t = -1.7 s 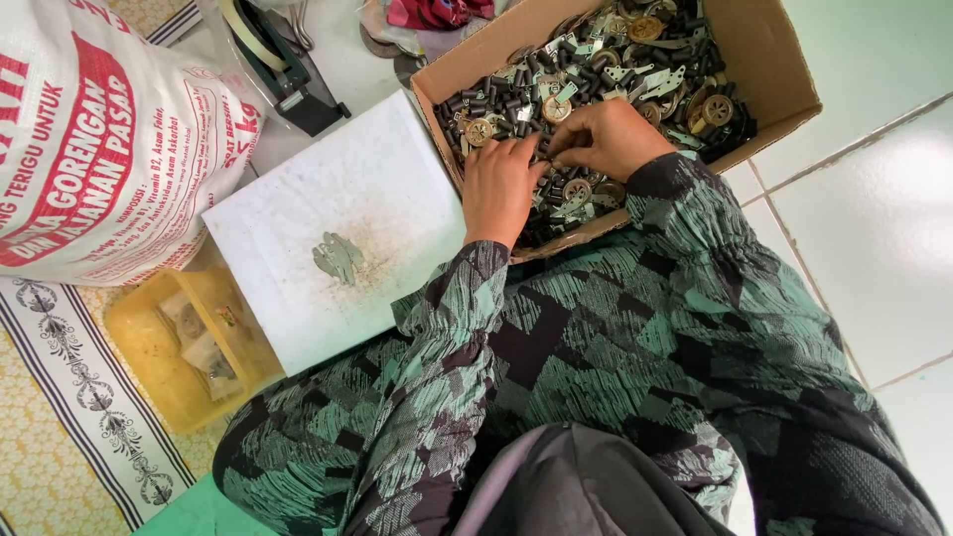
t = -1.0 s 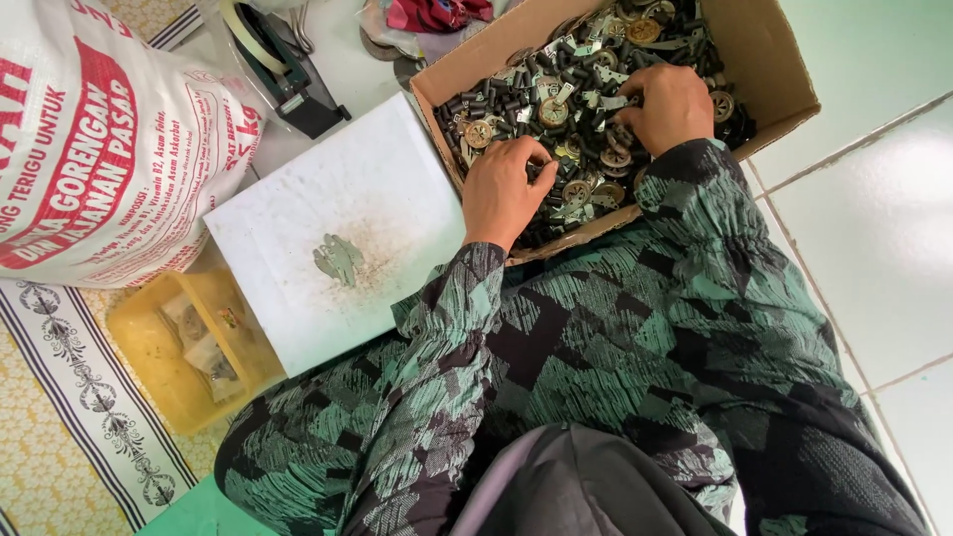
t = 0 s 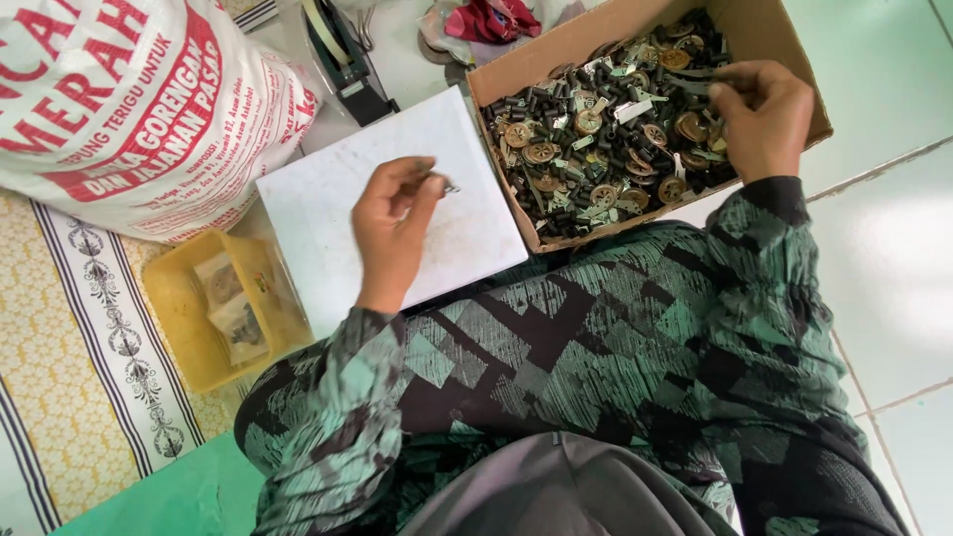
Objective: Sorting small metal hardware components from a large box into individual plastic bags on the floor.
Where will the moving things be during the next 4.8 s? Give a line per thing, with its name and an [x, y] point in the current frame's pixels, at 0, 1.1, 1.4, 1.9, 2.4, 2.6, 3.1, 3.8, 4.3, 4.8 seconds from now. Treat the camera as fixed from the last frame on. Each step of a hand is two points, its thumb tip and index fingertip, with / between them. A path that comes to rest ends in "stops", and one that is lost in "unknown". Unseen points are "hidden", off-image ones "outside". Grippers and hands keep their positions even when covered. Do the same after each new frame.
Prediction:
flat silver metal lever: [445, 185] [339, 265] [344, 258] hidden hidden hidden hidden hidden hidden hidden
flat silver metal lever: [695, 82] [356, 255] [359, 254] hidden hidden hidden hidden hidden hidden hidden
left hand: [438, 184]/[431, 166] [340, 272]/[328, 251] [347, 269]/[335, 247] [360, 267]/[345, 245] [347, 252]/[340, 238] [342, 250]/[334, 237] [344, 254]/[335, 241] [348, 251]/[341, 233] [535, 212]/[528, 217] [528, 208]/[518, 217]
right hand: [714, 88]/[718, 78] [356, 246]/[349, 236] [356, 242]/[348, 235] [469, 146]/[465, 140] [592, 171]/[637, 108] [571, 182]/[576, 126] [538, 226]/[515, 177] [620, 117]/[618, 108] [579, 181]/[563, 160] [599, 140]/[584, 137]

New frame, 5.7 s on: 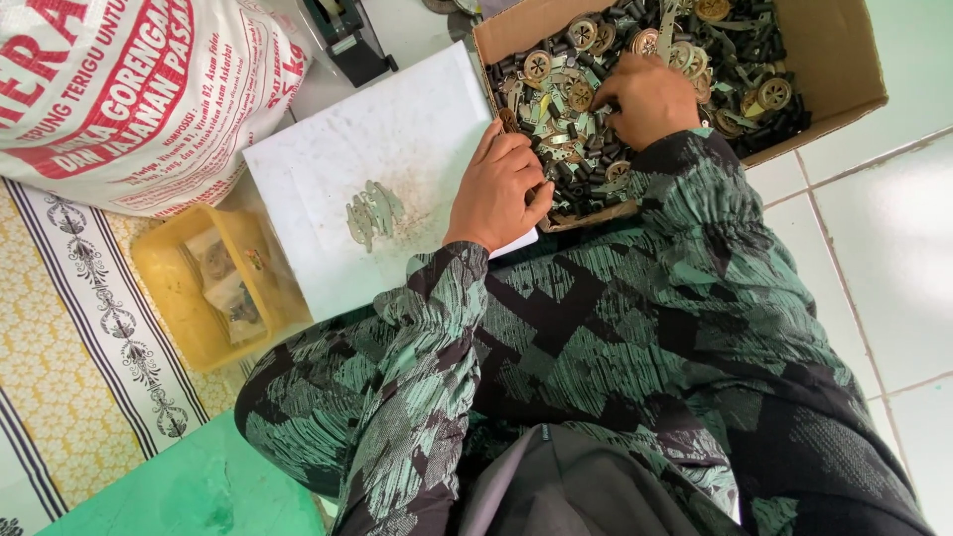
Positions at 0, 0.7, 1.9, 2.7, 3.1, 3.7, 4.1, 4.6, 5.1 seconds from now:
flat silver metal lever: hidden [706, 22] [656, 56] [488, 194] [398, 221] [391, 219] hidden hidden hidden
flat silver metal lever: hidden hidden hidden [327, 247] [374, 218] [378, 223] hidden hidden hidden
left hand: [552, 181]/[537, 188] [597, 114]/[596, 77] [586, 129]/[581, 128] [330, 254]/[304, 221] [381, 229]/[365, 205] [388, 231]/[371, 209] [363, 227]/[349, 206] [512, 190]/[526, 161] [546, 172]/[556, 163]
right hand: [610, 114]/[596, 104] [716, 27]/[718, 8] [672, 44]/[668, 31] [497, 187]/[485, 164] [406, 217]/[397, 204] [396, 212]/[389, 204] [470, 166]/[463, 154] [549, 208]/[551, 180] [601, 132]/[600, 123]

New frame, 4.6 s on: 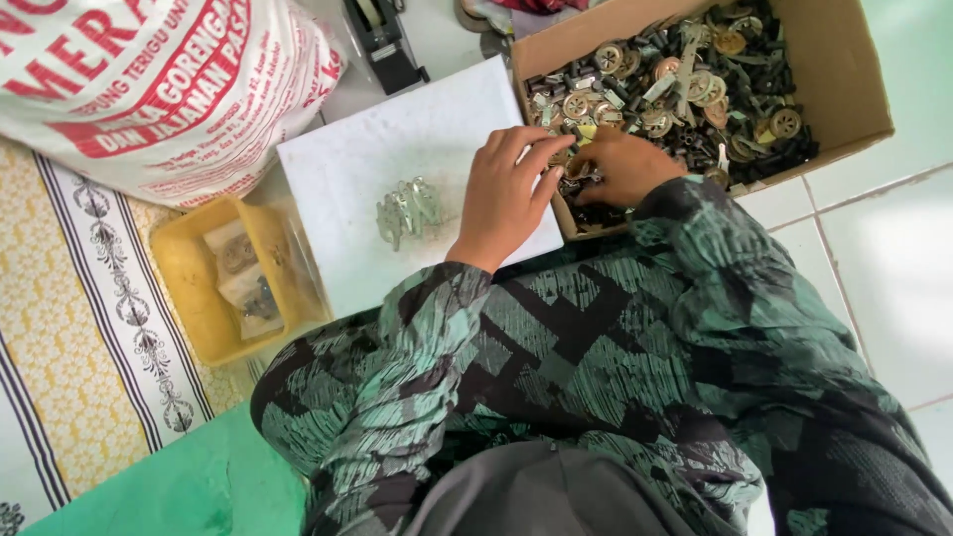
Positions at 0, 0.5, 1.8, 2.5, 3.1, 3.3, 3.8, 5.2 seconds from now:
flat silver metal lever: hidden hidden hidden hidden hidden hidden [682, 116] [488, 220]
left hand: [556, 168]/[572, 141] [573, 166]/[583, 159] [561, 131]/[597, 118] [563, 135]/[591, 117] [572, 130]/[600, 113] [573, 132]/[600, 117] [573, 136]/[599, 118] [476, 217]/[485, 212]
right hand: [578, 197]/[581, 172] [628, 130]/[627, 122] [662, 139]/[674, 103] [603, 163]/[605, 174] [730, 145]/[723, 155] [687, 145]/[682, 149] [664, 121]/[665, 119] [505, 202]/[501, 196]

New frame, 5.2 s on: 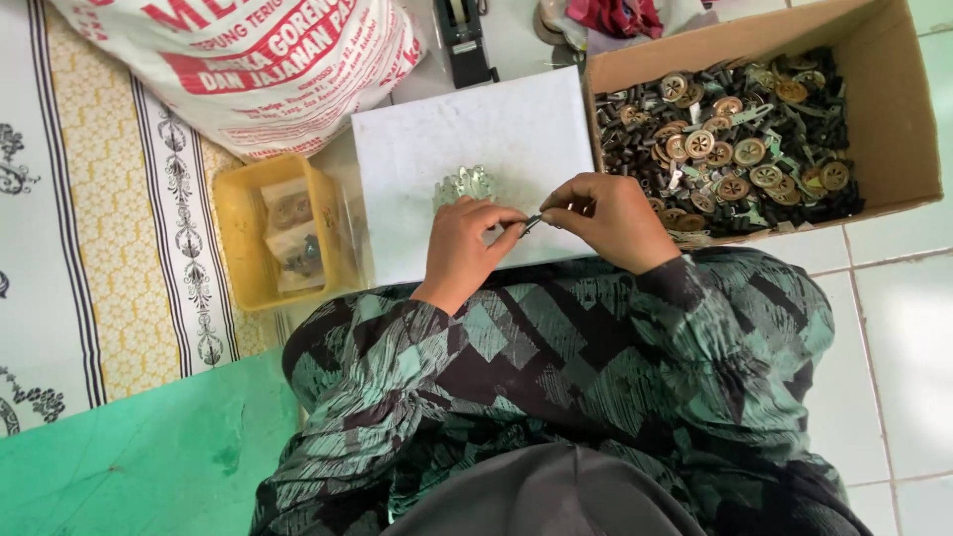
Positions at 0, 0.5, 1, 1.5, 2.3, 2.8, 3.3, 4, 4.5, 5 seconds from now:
flat silver metal lever: [530, 225] [480, 194] [504, 183] [493, 189] hidden hidden hidden hidden hidden hidden
left hand: [520, 220]/[528, 217] [472, 193]/[470, 176] [487, 198]/[473, 178] [432, 166]/[431, 145] [663, 180]/[677, 155] [672, 211]/[694, 205] [612, 175]/[614, 171] [621, 186]/[620, 176] [613, 172]/[625, 177] [615, 170]/[630, 169]
right hand: [549, 211]/[546, 205] [486, 201]/[490, 204] [506, 189]/[505, 166] [502, 192]/[494, 172] [732, 160]/[729, 145] [754, 168]/[746, 144] [722, 161]/[727, 128] [661, 154]/[660, 111] [686, 178]/[676, 172] [664, 172]/[666, 174]

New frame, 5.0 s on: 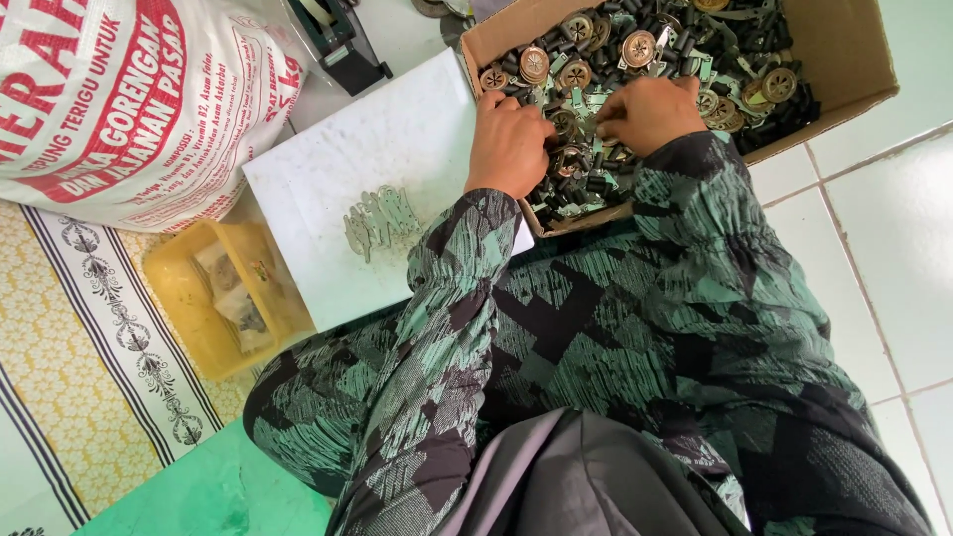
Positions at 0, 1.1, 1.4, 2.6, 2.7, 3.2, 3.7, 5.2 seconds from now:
flat silver metal lever: hidden [581, 107] [580, 110] [432, 220] [415, 220] [404, 206] [392, 216] hidden
left hand: [539, 142]/[555, 137] [577, 119]/[565, 115] [579, 121]/[566, 117] [346, 232]/[326, 201] [338, 253]/[315, 227] [407, 228]/[378, 200] [413, 227]/[383, 202] [381, 391]/[346, 284]
right hand: [595, 129]/[599, 129] [591, 123]/[586, 104] [586, 136]/[586, 114] [437, 217]/[443, 203] [419, 216]/[426, 206] [405, 205]/[411, 189] [403, 218]/[391, 199] [316, 260]/[257, 187]

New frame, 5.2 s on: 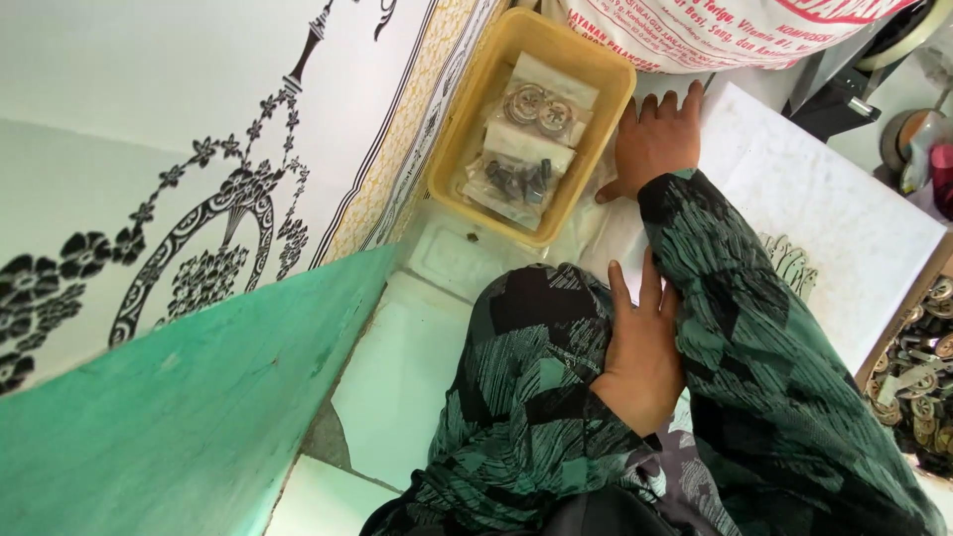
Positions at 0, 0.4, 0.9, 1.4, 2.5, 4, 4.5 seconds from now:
clear empty plastic bag: [610, 223] [609, 212] [622, 186] [690, 176] outside outside [877, 527]
left hand: [595, 391]/[682, 292] [608, 386]/[682, 288] [682, 326]/[697, 276] [700, 317]/[714, 245] [745, 344]/[754, 326] [716, 498]/[697, 512] [735, 335]/[714, 345]
right hand: [591, 201]/[632, 95] [639, 136]/[640, 165] [666, 140]/[676, 126] [747, 131]/[767, 111] outside outside [863, 489]/[840, 499]

